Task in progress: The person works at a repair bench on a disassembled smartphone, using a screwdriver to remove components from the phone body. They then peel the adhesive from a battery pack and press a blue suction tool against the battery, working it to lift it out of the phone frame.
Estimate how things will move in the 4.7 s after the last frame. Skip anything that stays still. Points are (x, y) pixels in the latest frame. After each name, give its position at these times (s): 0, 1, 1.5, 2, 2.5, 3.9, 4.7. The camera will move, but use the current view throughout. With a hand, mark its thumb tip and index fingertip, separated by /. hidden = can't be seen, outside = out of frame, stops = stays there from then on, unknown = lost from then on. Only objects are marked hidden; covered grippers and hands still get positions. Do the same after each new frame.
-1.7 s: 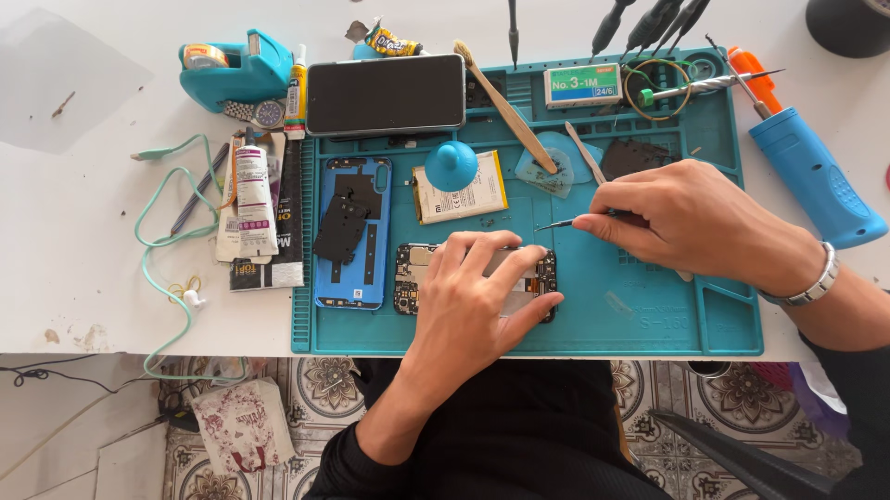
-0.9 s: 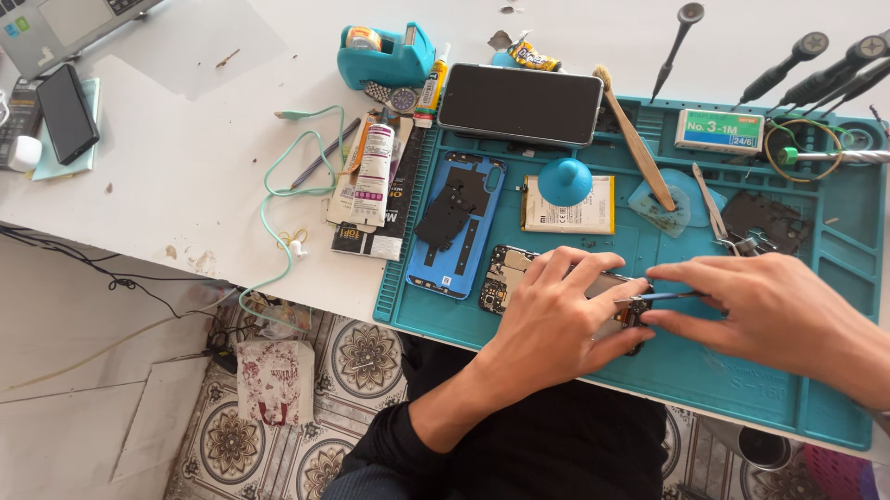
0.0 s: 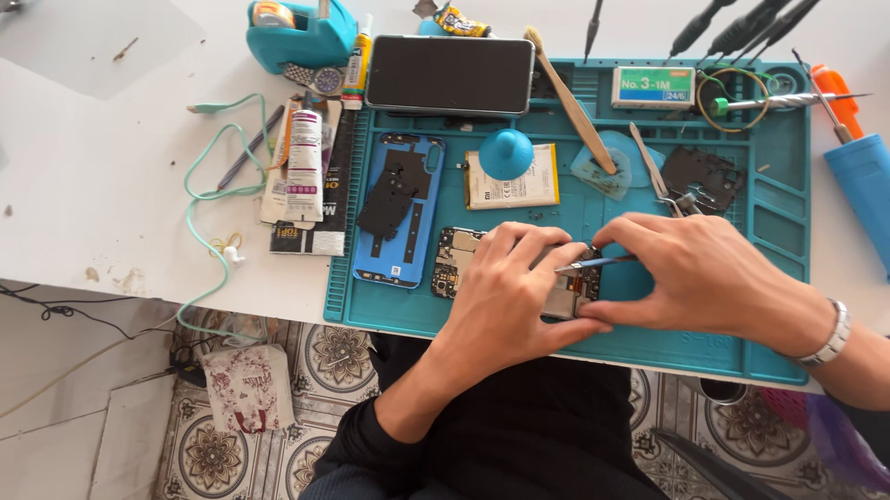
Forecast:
blue-handled pry knife: (598, 262) (601, 262) (620, 255) (618, 238) (595, 319) (615, 201) (600, 221)
small black circuit board: (590, 285) (603, 280) (609, 244) (602, 228) hidden (609, 232) hidden
phone motherboard with metal shields: (455, 261) (455, 261) (455, 261) (459, 262) (464, 264) (505, 190) (511, 202)
left hand: (600, 327)/(577, 247) (600, 324)/(576, 252) (602, 321)/(569, 234) (595, 330)/(536, 222) (444, 256)/(424, 232) (444, 212)/(543, 203) (474, 230)/(548, 217)
right hand: (593, 313)/(609, 243) (601, 284)/(598, 250) (620, 267)/(608, 236) (607, 262)/(612, 229) (564, 334)/(579, 242) (622, 199)/(630, 201) (606, 229)/(613, 220)

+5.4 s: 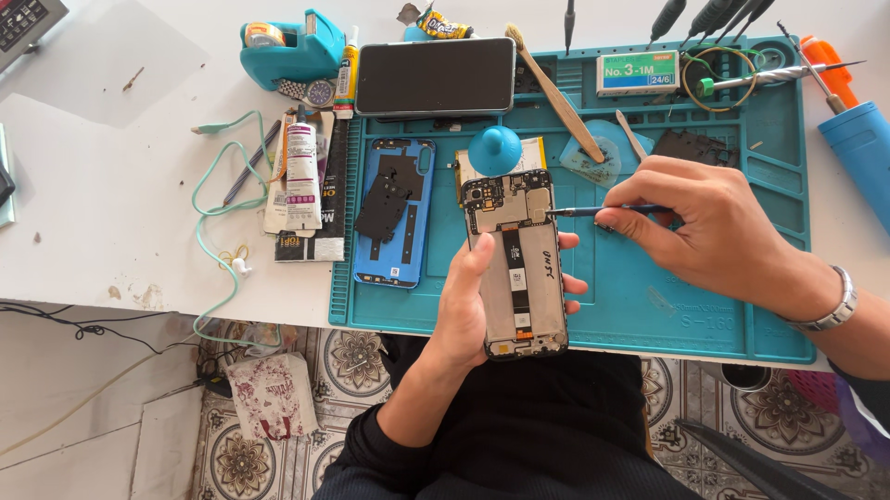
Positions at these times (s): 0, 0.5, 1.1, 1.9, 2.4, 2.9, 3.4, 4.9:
blue-handled pry knife: (598, 211) (592, 221) (591, 221) (584, 223) (583, 228) (585, 228) (584, 237) (596, 236)
opened smartphone frame: (516, 265) (532, 270) (535, 272) (533, 272) (534, 275) (534, 277) (536, 276) (541, 281)
phone motherboard with metal shields: (509, 200) (528, 206) (531, 208) (529, 207) (535, 212) (536, 210) (538, 211) (548, 220)
left hand: (485, 231)/(545, 213) (529, 261)/(562, 223) (529, 262)/(562, 223) (529, 261)/(562, 224) (531, 264)/(564, 229) (534, 261)/(565, 226) (536, 263)/(567, 228) (551, 295)/(568, 232)
right hand: (604, 220)/(609, 206) (605, 233)/(605, 212) (604, 234)/(607, 213) (607, 236)/(602, 217) (609, 240)/(605, 222) (602, 238)/(604, 220) (601, 246)/(599, 226) (600, 265)/(592, 204)

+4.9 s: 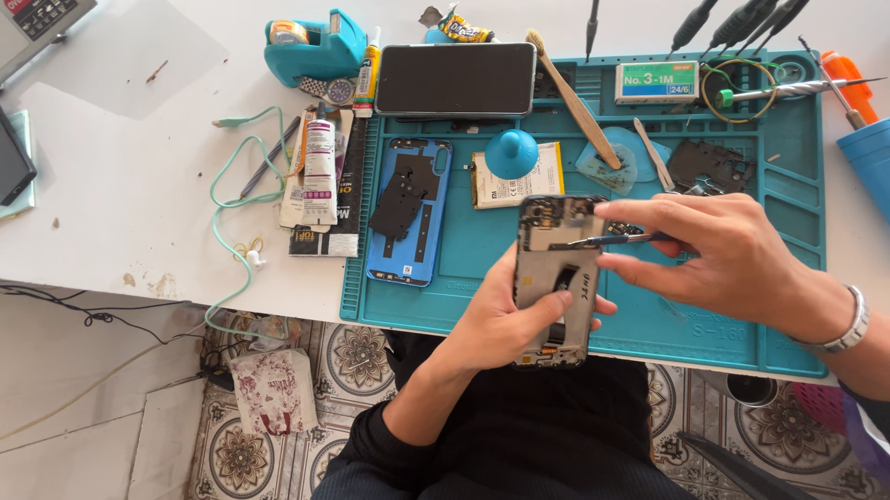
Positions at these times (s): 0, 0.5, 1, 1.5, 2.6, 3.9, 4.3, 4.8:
blue-handled pry knife: (609, 240) (636, 265) (637, 272) (662, 267) (714, 219) (696, 217) (695, 217) (674, 213)
opened smartphone frame: (556, 282) (576, 285) (577, 284) (570, 285) (589, 297) (578, 296) stops
phone motherboard with metal shields: (563, 222) (592, 231) (597, 231) (616, 227) (648, 190) (634, 194) (632, 194) (620, 196)
left hand: (563, 297)/(582, 236) (570, 307)/(596, 238) (571, 306)/(595, 236) (572, 302)/(596, 227) (587, 356)/(531, 224) (559, 335)/(510, 247) (562, 339)/(511, 236) (570, 251)/(553, 126)
right hand: (612, 269)/(606, 208) (616, 273)/(625, 202) (617, 273)/(636, 204) (630, 284)/(652, 210) (663, 238)/(686, 169) (652, 240)/(672, 175) (650, 239)/(670, 176) (634, 227)/(654, 173)

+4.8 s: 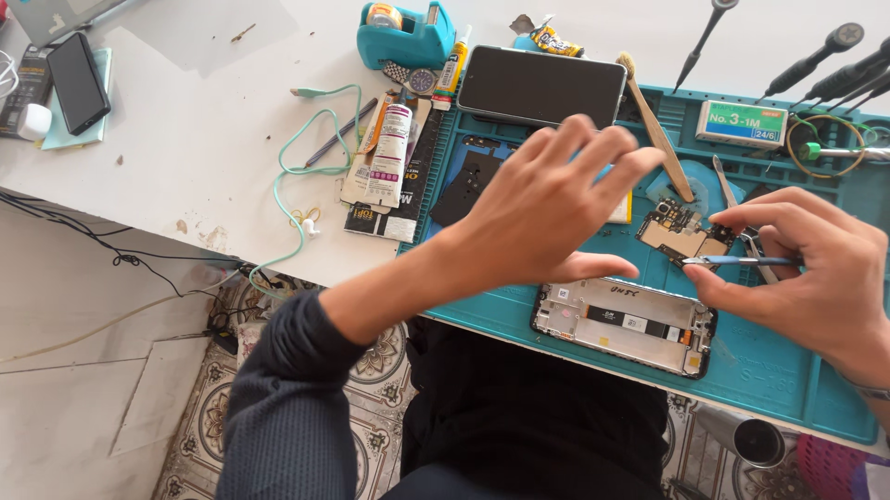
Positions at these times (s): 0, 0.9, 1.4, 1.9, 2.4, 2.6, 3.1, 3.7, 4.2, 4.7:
blue-handled pry knife: (740, 260) (699, 262) (692, 259) (683, 256) (682, 222) (686, 221) (690, 220) (746, 180) (799, 142) (804, 143)
phone motherboard with metal shields: (686, 233) (665, 236) (659, 229) (665, 228) (641, 201) (639, 189) (647, 182) (613, 86) (613, 65) (614, 69)
bamboo toothbrush: (655, 129) (655, 129) (655, 129) (655, 129) (655, 129) (655, 129) (655, 129) (687, 118) (683, 102) (670, 113)
left hand: (633, 277)/(645, 153) (636, 261)/(641, 202) (633, 244)/(639, 190) (632, 243)/(639, 181) (616, 219)/(618, 168) (607, 205)/(615, 156) (620, 200)/(625, 150) (596, 119)/(588, 55) (578, 89)/(585, 54) (581, 91)/(589, 54)
right hand: (694, 266)/(726, 216) (672, 276)/(703, 225) (671, 270)/(699, 214) (675, 271)/(711, 217) (657, 238)/(676, 180) (670, 234)/(675, 171) (669, 219)/(678, 153) (727, 155)/(738, 154) (775, 126)/(773, 150) (777, 127)/(771, 149)

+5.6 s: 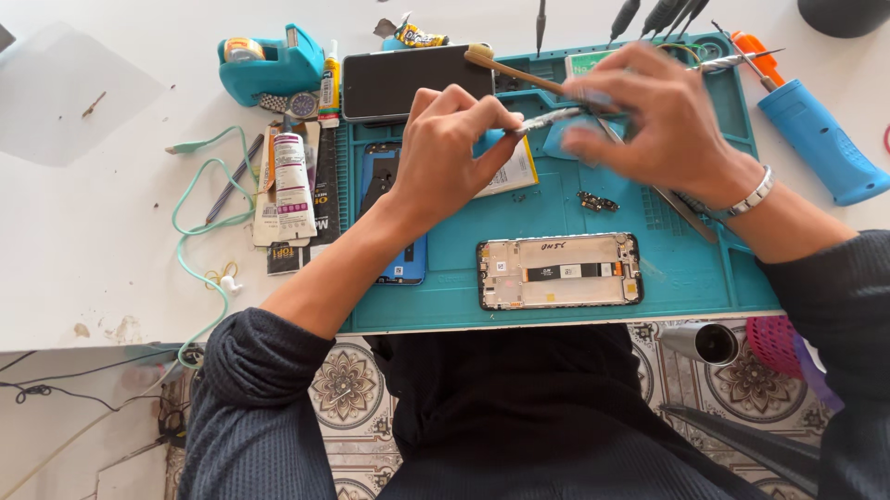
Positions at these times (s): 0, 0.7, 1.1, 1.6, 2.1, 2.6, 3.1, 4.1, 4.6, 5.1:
blue-handled pry knife: (594, 106) (548, 155) (525, 179) (540, 165) (569, 157) (558, 118) (545, 137) (545, 142) stops
phone motherboard with metal shields: (547, 119) (573, 102) (565, 102) stops
blue suction tool: (488, 143) (454, 133) (398, 178) stops
white phone battery with yellow edges: (506, 169) (506, 169) (488, 164) (522, 155) (532, 124) (485, 131) (491, 161) (492, 162) (499, 161) (501, 168)
left hand: (515, 139)/(513, 125) (463, 134)/(441, 119) (437, 163)/(385, 143) (488, 148)/(451, 145) (480, 111)/(486, 125) (489, 108)/(494, 101) (517, 144)/(536, 117) (516, 151)/(528, 138) (522, 151)/(531, 158) (522, 159)/(535, 158)
right hand: (578, 132)/(582, 88) (576, 120)/(598, 69) (521, 195)/(511, 130) (532, 196)/(541, 124) (533, 175)/(562, 96) (559, 116)/(572, 120) (547, 144)/(566, 147) (542, 149)/(568, 149) (542, 149)/(550, 148) (537, 150)/(549, 165)

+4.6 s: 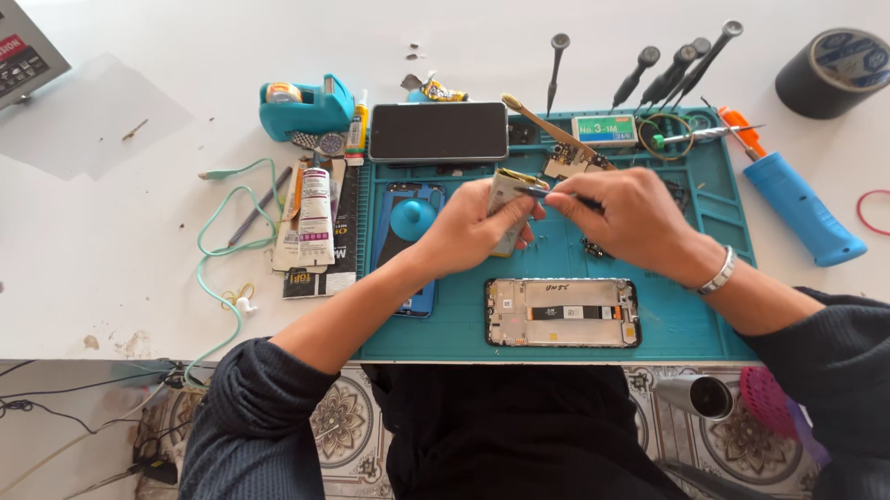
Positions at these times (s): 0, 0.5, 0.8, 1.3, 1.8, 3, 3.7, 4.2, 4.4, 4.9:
right hand: (550, 201)/(556, 200) (545, 202)/(555, 215) (550, 195)/(564, 215) (550, 201)/(566, 203) (546, 200)/(564, 207) (546, 201)/(565, 206) (546, 200)/(571, 217) (545, 204)/(547, 197) stops

